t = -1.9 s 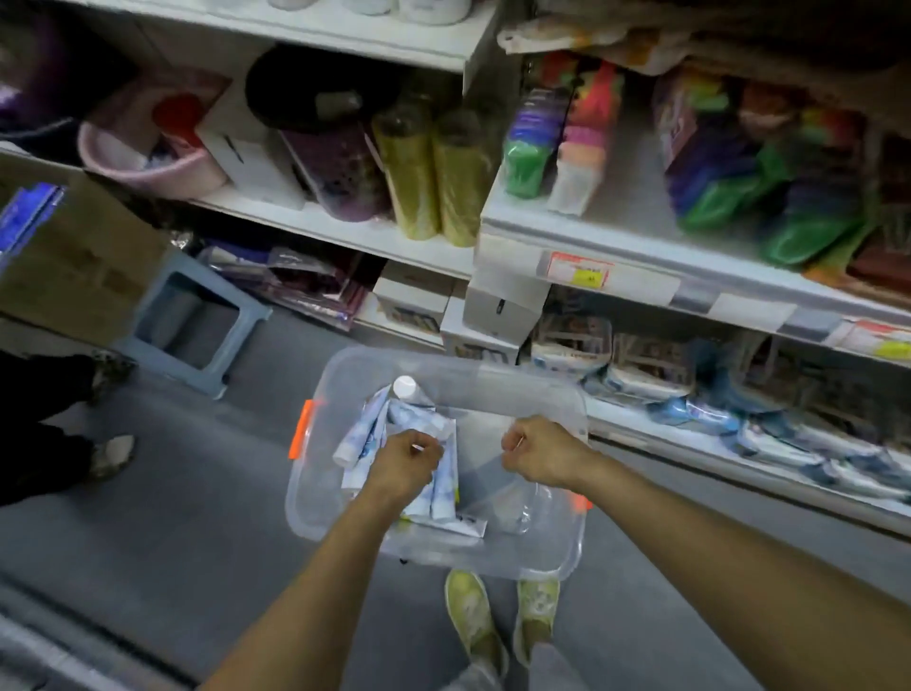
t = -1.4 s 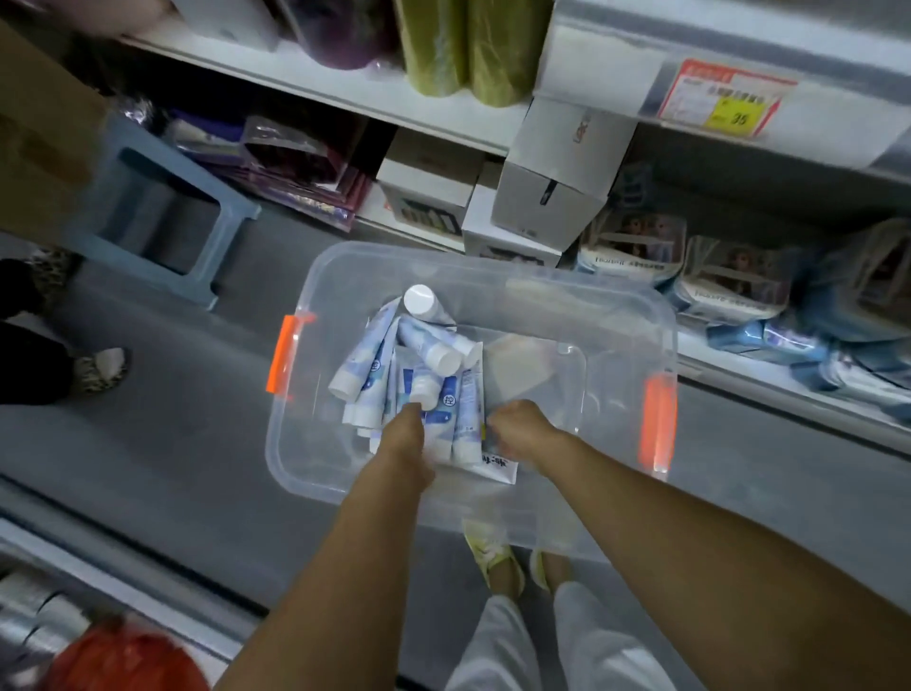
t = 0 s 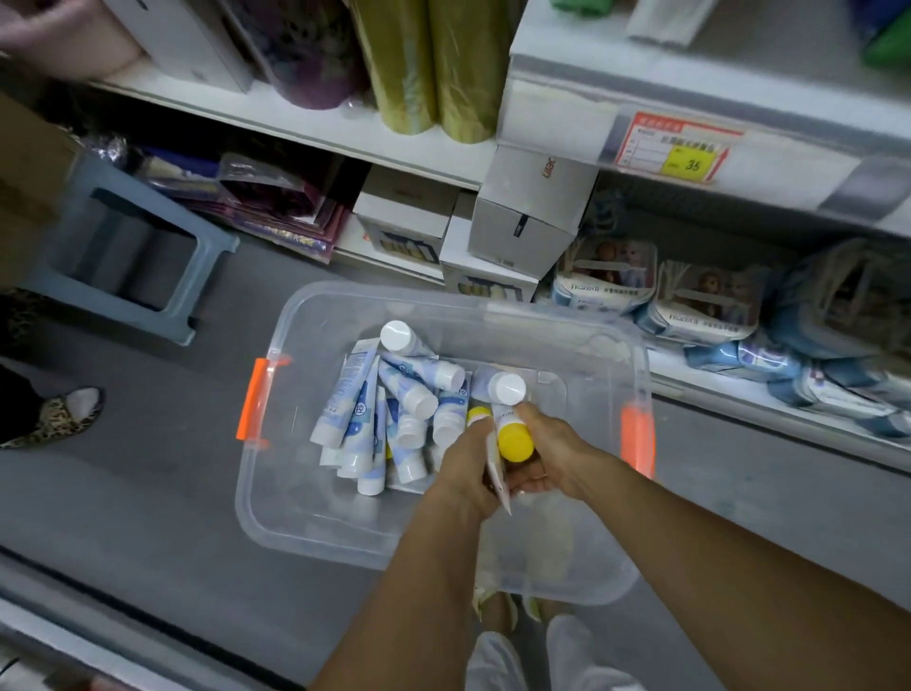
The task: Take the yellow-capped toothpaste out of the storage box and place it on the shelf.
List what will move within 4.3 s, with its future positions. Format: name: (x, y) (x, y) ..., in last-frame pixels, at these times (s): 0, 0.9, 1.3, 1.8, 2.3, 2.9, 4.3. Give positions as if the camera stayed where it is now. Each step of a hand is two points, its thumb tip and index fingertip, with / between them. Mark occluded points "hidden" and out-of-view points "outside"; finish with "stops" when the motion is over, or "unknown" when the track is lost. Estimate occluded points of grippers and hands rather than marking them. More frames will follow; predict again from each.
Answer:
white tube with yellow cap: (508, 427) (581, 390) hidden hidden hidden hidden hidden
white tube with yellow cap: (494, 460) (465, 469) hidden hidden hidden hidden hidden
left hand: (494, 415)/(518, 427) (470, 383)/(530, 403) (689, 247)/(654, 191) unknown
right hand: (514, 398)/(500, 442) (551, 405)/(545, 411) (659, 458)/(726, 401) unknown

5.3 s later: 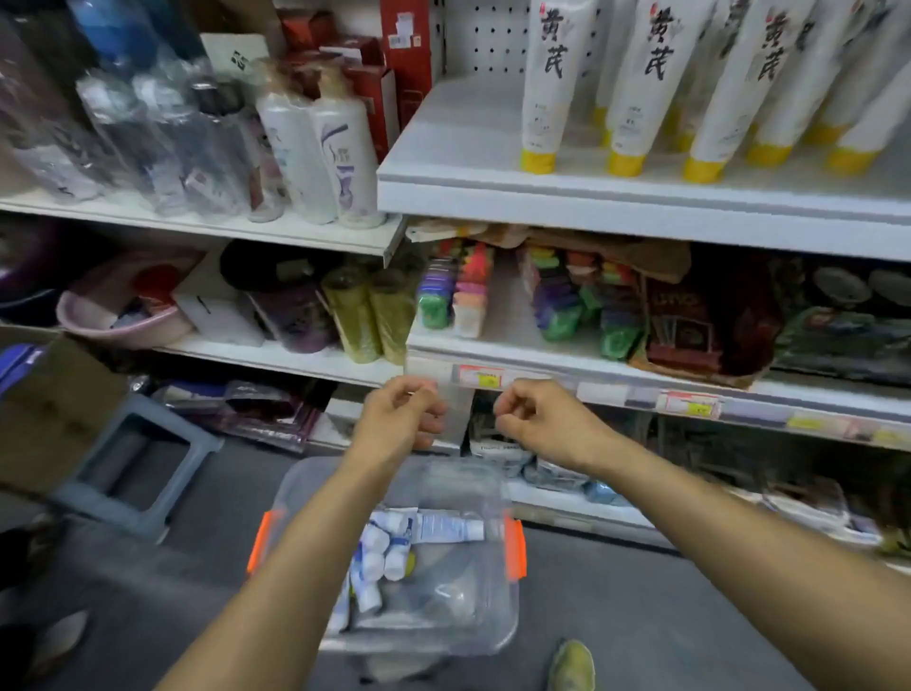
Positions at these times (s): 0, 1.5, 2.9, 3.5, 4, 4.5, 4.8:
white tube with yellow cap: hidden hidden (425, 510) (436, 446) (592, 311) (844, 108) (828, 107)
white tube with yellow cap: hidden hidden (372, 518) (368, 394) (522, 238) (689, 152) (733, 160)
left hand: (431, 390)/(438, 392) (357, 573)/(367, 568) (389, 537)/(402, 538) (414, 434)/(402, 414) (567, 293)/(545, 268) (716, 222)/(670, 209) (755, 228)/(710, 209)
right hand: (500, 424)/(498, 424) (376, 585)/(393, 561) (455, 499)/(461, 513) (449, 490)/(453, 464) (576, 364)/(573, 323) (786, 157)/(807, 133) (779, 161)/(805, 119)

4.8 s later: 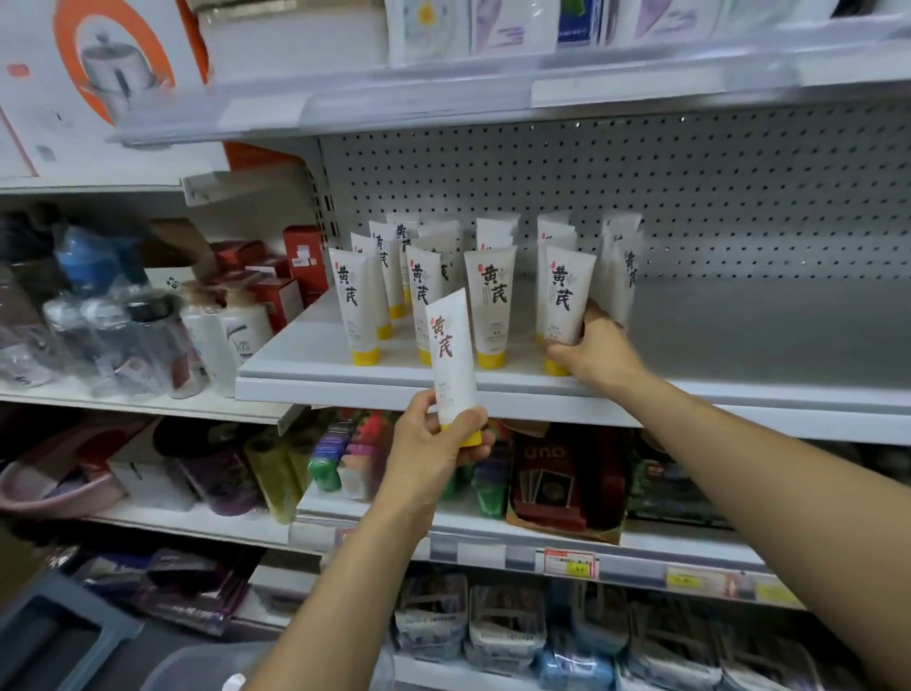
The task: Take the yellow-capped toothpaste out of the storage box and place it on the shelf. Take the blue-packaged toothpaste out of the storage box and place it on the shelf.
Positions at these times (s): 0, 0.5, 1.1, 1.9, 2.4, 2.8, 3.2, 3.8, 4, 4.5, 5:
white tube with yellow cap: (454, 365) (499, 349) (598, 323) (634, 312) stops
left hand: (484, 414)/(464, 395) (540, 403)/(488, 381) (628, 408)/(586, 352) (553, 397)/(547, 389) (496, 461)/(495, 453) (315, 559)/(312, 553) outside outside outside outside outside
right hand: (542, 348)/(563, 315) (509, 383)/(538, 392) (571, 384)/(577, 356) (614, 361)/(629, 329) (613, 420)/(624, 395) (367, 562)/(377, 537) outside/(305, 685) outside outside outside outside

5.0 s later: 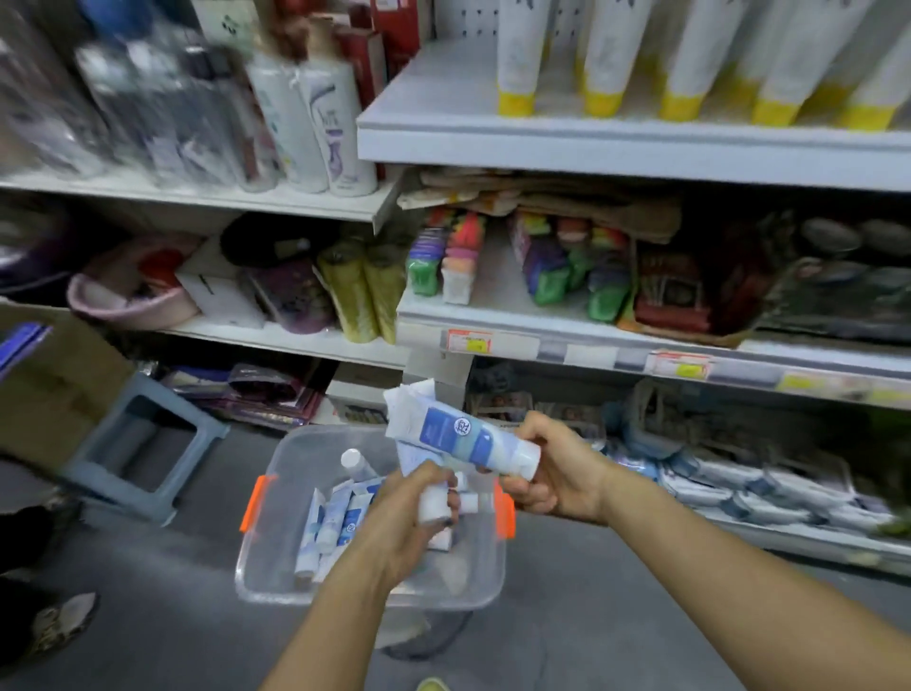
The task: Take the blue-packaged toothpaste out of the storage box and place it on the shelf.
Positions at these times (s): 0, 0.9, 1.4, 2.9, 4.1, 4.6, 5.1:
blue and white toothpaste tube: (463, 435) outside outside outside stops
blue and white toothpaste tube: (423, 463) outside outside outside outside stops
left hand: (451, 479)/(452, 478) outside outside outside outside outside outside
right hand: (514, 444)/(486, 468) outside outside outside outside outside outside

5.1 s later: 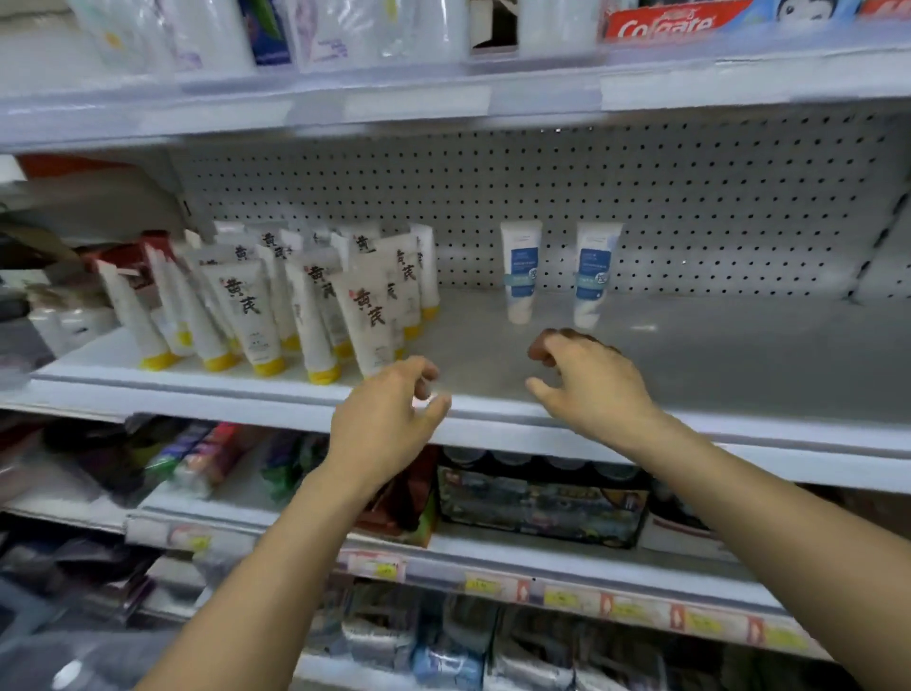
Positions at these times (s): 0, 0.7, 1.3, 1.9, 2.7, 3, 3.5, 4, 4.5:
blue and white toothpaste tube: hidden hidden hidden outside outside outside (342, 477) (639, 331) (668, 276)
blue and white toothpaste tube: hidden hidden hidden outside outside outside (255, 476) (527, 343) (557, 295)
left hand: (450, 389)/(439, 367) outside outside outside outside outside (299, 535)/(312, 510) (571, 383)/(568, 379) (593, 324)/(586, 321)
right hand: (527, 375)/(531, 348) (59, 690)/(78, 659) outside outside outside outside (324, 549)/(327, 486) (609, 389)/(615, 352) (644, 311)/(658, 283)

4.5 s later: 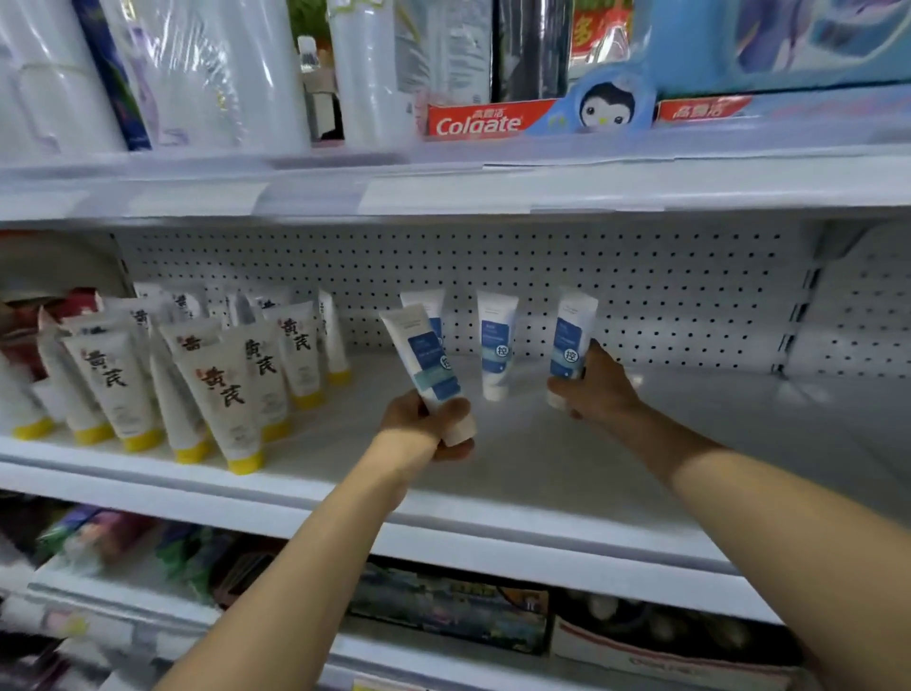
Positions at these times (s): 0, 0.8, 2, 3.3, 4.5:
blue and white toothpaste tube: (430, 372) (454, 373) (635, 352) hidden hidden
left hand: (467, 403)/(462, 400) (478, 405)/(477, 384) (511, 406)/(506, 396) (66, 636)/(78, 594) outside
right hand: (544, 384)/(563, 354) (529, 396)/(556, 374) (609, 404)/(633, 372) (163, 597)/(184, 546) outside

